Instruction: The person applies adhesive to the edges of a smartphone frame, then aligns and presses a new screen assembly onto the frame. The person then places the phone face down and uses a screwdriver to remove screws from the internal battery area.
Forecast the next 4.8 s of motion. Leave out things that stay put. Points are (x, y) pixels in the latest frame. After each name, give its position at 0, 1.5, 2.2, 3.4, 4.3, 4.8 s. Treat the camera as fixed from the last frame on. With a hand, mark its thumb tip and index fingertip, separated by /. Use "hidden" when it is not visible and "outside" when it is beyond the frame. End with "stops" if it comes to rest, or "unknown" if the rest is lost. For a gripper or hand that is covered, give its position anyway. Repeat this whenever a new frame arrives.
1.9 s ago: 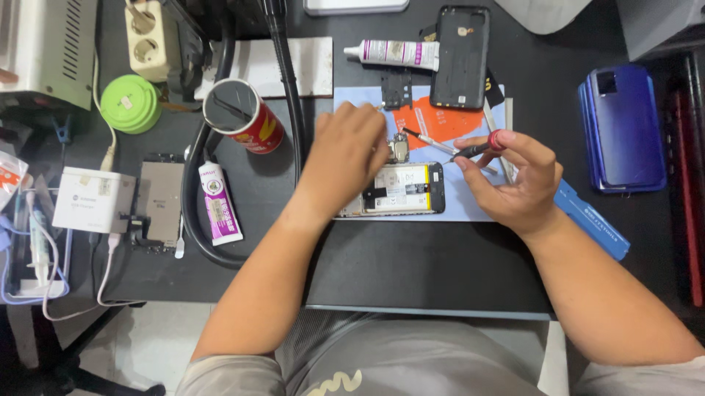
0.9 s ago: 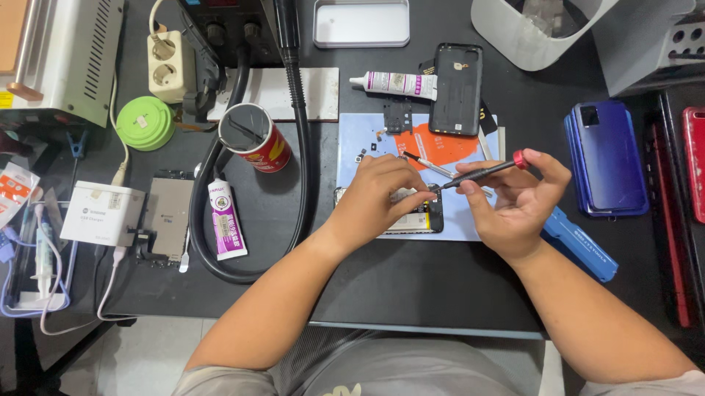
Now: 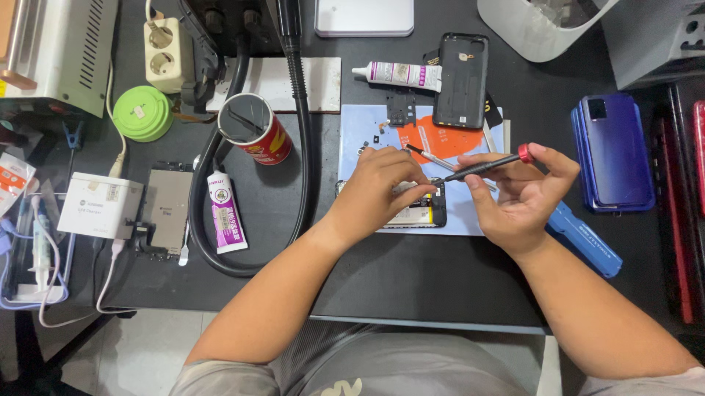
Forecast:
black screwdriver with red cap: (488, 166) (477, 174) (460, 178) (451, 182) (444, 180) (488, 142)
left hand: (432, 194)/(419, 186) (425, 227)/(425, 173) (424, 223)/(425, 175) (423, 222)/(422, 176) (423, 222)/(421, 180) (345, 151)/(352, 146)
right hand: (470, 178)/(525, 151) (465, 183)/(509, 161) (448, 185)/(480, 164) (448, 196)/(473, 176) (436, 195)/(456, 174) (473, 157)/(524, 127)

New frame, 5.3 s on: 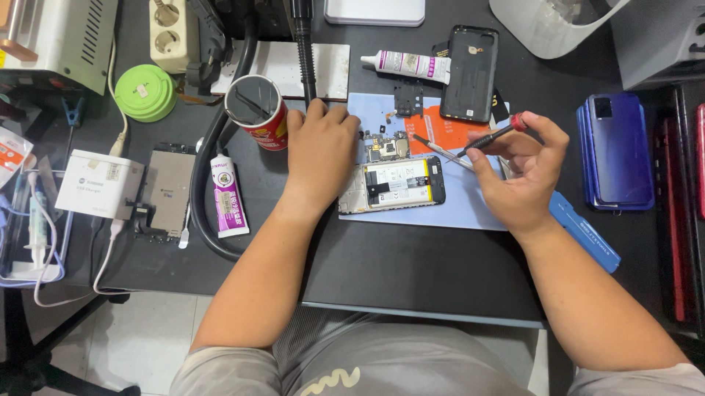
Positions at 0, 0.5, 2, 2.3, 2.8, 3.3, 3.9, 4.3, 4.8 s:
black screwdriver with red cap: (489, 137) (483, 142) (493, 161) (490, 162) (484, 166) (472, 168) (479, 166) (485, 164) (483, 176)
left hand: (347, 136)/(350, 131) (358, 137)/(355, 137) (430, 184)/(420, 178) (430, 185)/(418, 178) (430, 185)/(418, 177) (428, 180)/(421, 170) (429, 182)/(419, 172) (428, 178)/(417, 171) (428, 220)/(436, 184)
right hand: (472, 153)/(519, 124) (466, 156)/(512, 125) (469, 172)/(533, 149) (466, 173)/(527, 149) (464, 175)/(522, 156) (454, 176)/(504, 160) (461, 174)/(516, 160) (461, 171)/(525, 154) (472, 183)/(518, 161)

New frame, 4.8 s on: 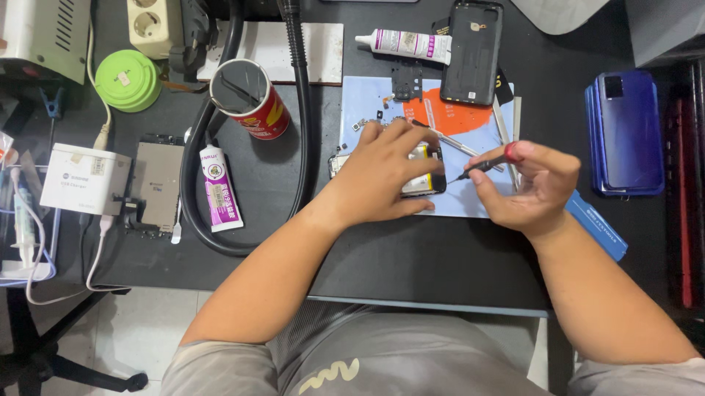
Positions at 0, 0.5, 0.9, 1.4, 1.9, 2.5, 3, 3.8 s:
black screwdriver with red cap: (486, 164) (477, 170) (467, 173) (469, 174) (475, 171) (470, 171) (462, 173) (524, 116)
left hand: (427, 211)/(436, 172) (425, 200)/(432, 177) (426, 201)/(432, 177) (424, 201)/(435, 178) (417, 203)/(436, 181) (415, 197)/(434, 177) (416, 196)/(434, 174) (409, 190)/(420, 135)
right hand: (474, 171)/(525, 148) (463, 176)/(503, 153) (466, 181)/(492, 157) (468, 182)/(491, 162) (462, 182)/(499, 146) (458, 183)/(491, 155) (454, 186)/(482, 160) (516, 121)/(549, 113)

